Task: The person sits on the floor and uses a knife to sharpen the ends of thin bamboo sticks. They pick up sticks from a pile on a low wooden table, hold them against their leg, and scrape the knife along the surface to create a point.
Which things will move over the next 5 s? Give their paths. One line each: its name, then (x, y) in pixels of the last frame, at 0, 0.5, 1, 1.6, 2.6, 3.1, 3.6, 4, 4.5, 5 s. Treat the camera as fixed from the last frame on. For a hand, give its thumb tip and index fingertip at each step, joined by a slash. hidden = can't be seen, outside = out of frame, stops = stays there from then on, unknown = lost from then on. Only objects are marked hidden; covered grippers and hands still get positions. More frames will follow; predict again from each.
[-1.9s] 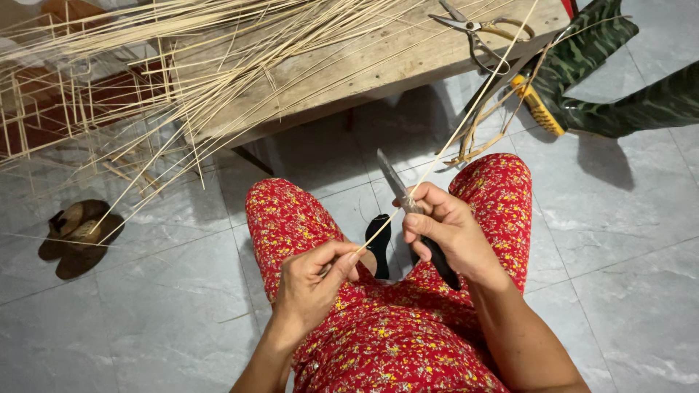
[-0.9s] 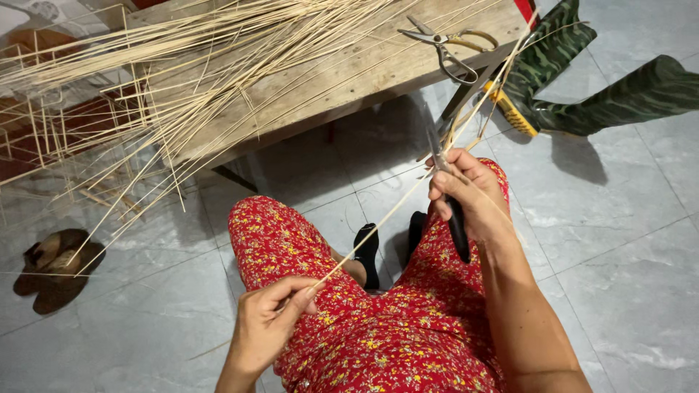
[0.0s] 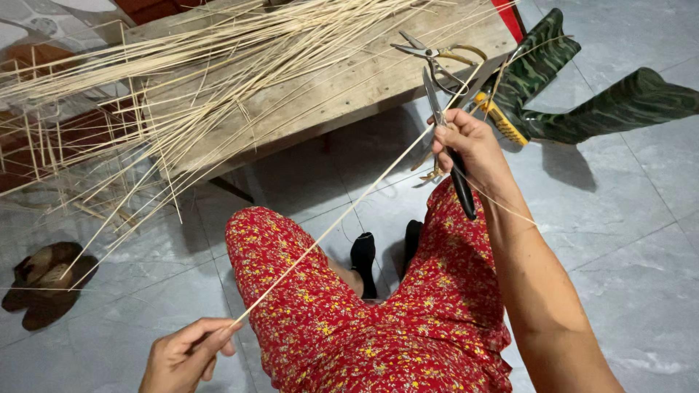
black-handled knife: (448, 144) (435, 116) (429, 167) (397, 223) (389, 229) (364, 251) (395, 221) (390, 243) (402, 225) (412, 223)
thin bamboo stick: (341, 218) (303, 233) (261, 224) (334, 203) (346, 204) (355, 206) (354, 213) stops
left hand: (225, 336)/(235, 325) (184, 368)/(188, 362) (188, 329)/(200, 321) (285, 264)/(293, 255) (303, 258)/(311, 251) (319, 254)/(325, 248) (313, 261)/(321, 255) (309, 263)/(317, 255) (308, 264)/(316, 258) (297, 266)/(306, 260)
right hand: (440, 126)/(437, 124) (425, 98)/(425, 97) (417, 141)/(408, 119) (385, 215)/(372, 180) (374, 215)/(358, 183) (347, 242)/(337, 226) (382, 211)/(369, 177) (372, 222)/(353, 203) (393, 199)/(366, 181) (403, 198)/(377, 173)

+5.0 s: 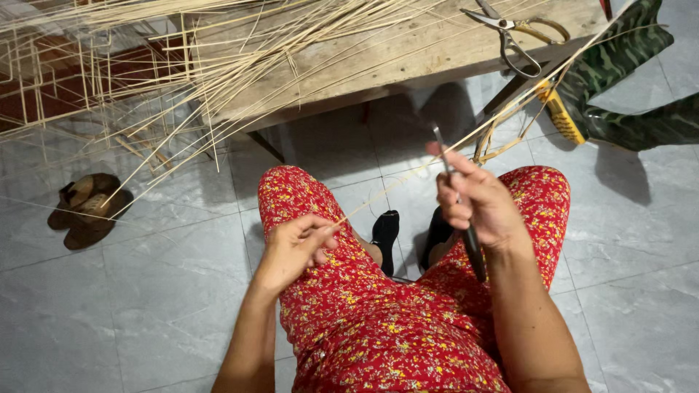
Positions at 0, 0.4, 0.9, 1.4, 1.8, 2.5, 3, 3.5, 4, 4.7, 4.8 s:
black-handled knife: (458, 203) (411, 249) (415, 243) (429, 222) (444, 209) (439, 213) (439, 218) (411, 231) (471, 194) (468, 199) (452, 227)
thin bamboo stick: (393, 183) (391, 184) (385, 185) (371, 192) (369, 199) (368, 204) (372, 202) (364, 207) (346, 216) (335, 203) (343, 198)
left hand: (329, 229)/(338, 225) (342, 222)/(348, 219) (330, 233)/(338, 223) (314, 235)/(323, 229) (303, 243)/(313, 239) (312, 246)/(323, 245) (325, 239)/(336, 237) (345, 224)/(353, 221) (316, 235)/(325, 232) (314, 225)/(325, 222) (325, 218)/(337, 217)
right hand: (454, 175)/(428, 146) (382, 223)/(361, 200) (392, 208)/(374, 187) (412, 193)/(393, 169) (430, 182)/(413, 158) (428, 188)/(412, 163) (424, 192)/(409, 173) (397, 205)/(381, 187) (467, 162)/(449, 141) (464, 173)/(456, 132) (429, 197)/(415, 154)

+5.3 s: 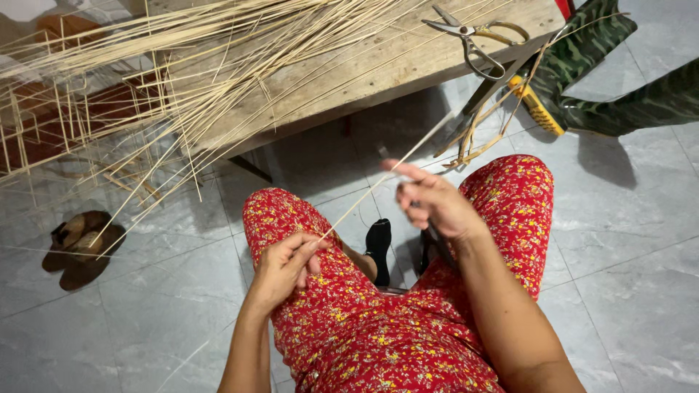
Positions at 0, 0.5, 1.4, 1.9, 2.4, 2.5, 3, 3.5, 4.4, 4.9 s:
black-handled knife: (421, 212) (417, 206) (420, 195) (393, 224) (491, 129) (496, 120) (504, 108) (510, 110) (519, 99) (503, 103)
thin bamboo stick: (333, 227) (334, 203) (343, 207) (357, 199) (319, 181) (319, 152) (324, 80) (341, 73) hidden hidden
left hand: (313, 245)/(325, 246) (318, 224)/(331, 227) (329, 221)/(342, 226) (344, 216)/(355, 215) (292, 198)/(300, 194) (289, 173)/(298, 171) (308, 87)/(308, 87) (323, 87)/(329, 72) (324, 99)/(337, 80) (334, 84)/(334, 72)
right hand: (406, 186)/(387, 165) (410, 189)/(398, 158) (417, 169)/(420, 132) (380, 206)/(363, 180) (496, 85)/(497, 67) (504, 76)/(508, 64) (502, 65)/(499, 76) (499, 75)/(494, 74) (508, 68)/(503, 66) (489, 76)/(485, 74)

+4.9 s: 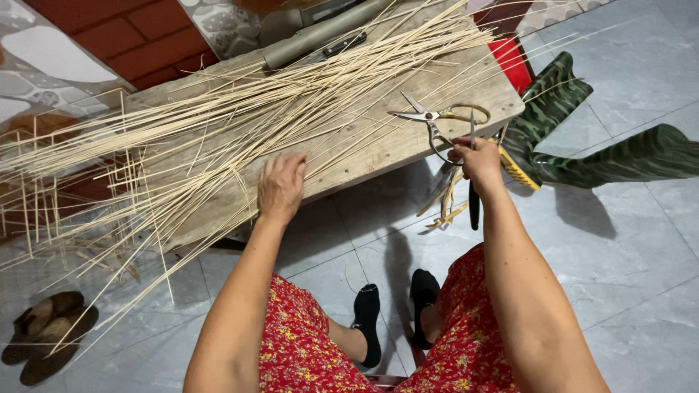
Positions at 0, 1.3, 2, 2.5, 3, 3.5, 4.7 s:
black-handled knife: (473, 170) (483, 169) (464, 183) (358, 274) (432, 246) (459, 224) (476, 220)
thin bamboo stick: hidden (272, 134) (177, 214) (282, 266) (324, 258) (351, 243) (396, 228)
left hand: (304, 165)/(303, 153) (267, 144)/(267, 141) (139, 238)/(147, 229) (264, 289)/(268, 277) (216, 339)/(221, 330) (165, 367)/(169, 360) (200, 337)/(194, 314)
right hand: (457, 145)/(453, 142) (470, 140)/(467, 136) (455, 134)/(444, 140) (342, 264)/(325, 231) (426, 206)/(417, 188) (466, 191)/(447, 174) (496, 183)/(479, 167)

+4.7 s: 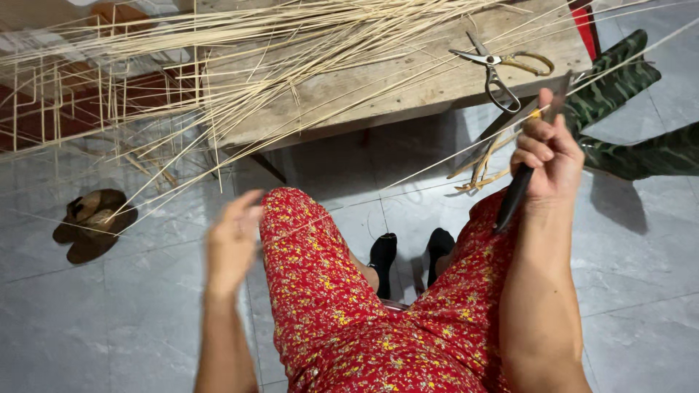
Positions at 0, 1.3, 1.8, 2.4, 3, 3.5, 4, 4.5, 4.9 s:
black-handled knife: (532, 155) (420, 202) (468, 180) (488, 177) (424, 198) (419, 205) (476, 181) (467, 180) (455, 197)
thin bamboo stick: (448, 156) (380, 181) (361, 199) (347, 195) (370, 190) (368, 192) (362, 194) stops
left hand: (257, 210)/(253, 192) (361, 198)/(368, 194) (327, 223)/(336, 218) (322, 217)/(332, 212) (352, 206)/(362, 203) (353, 206)/(363, 202) (339, 212)/(350, 209) (333, 216)/(343, 212) (343, 206)/(352, 202)
right hand: (563, 118)/(548, 99) (409, 179)/(388, 163) (467, 150)/(443, 133) (499, 135)/(476, 115) (411, 181)/(393, 162) (405, 189)/(386, 171) (470, 151)/(453, 121) (460, 153)/(445, 129) (444, 180)/(425, 144)

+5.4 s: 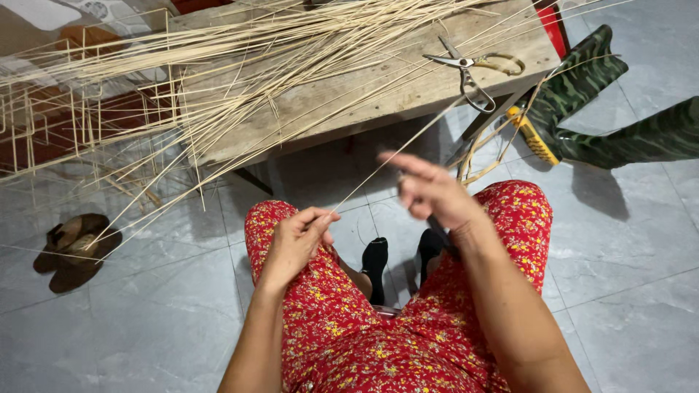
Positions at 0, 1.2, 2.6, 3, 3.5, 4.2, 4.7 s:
black-handled knife: (424, 210) (407, 214) (391, 229) (389, 232) (388, 230) (417, 204) (411, 209)
thin bamboo stick: (344, 202) (358, 193) (355, 202) stops
left hand: (328, 218)/(338, 217) (348, 208)/(354, 202) (341, 217)/(346, 215) (342, 217)/(346, 215) (338, 219)/(342, 216) (338, 222)/(348, 225) (343, 217)/(352, 219)
right hand: (404, 184)/(386, 159) (393, 192)/(376, 169) (374, 212)/(355, 193) (374, 216)/(354, 195) (376, 215)/(355, 194) (401, 181)/(383, 160) (394, 189)/(376, 166)

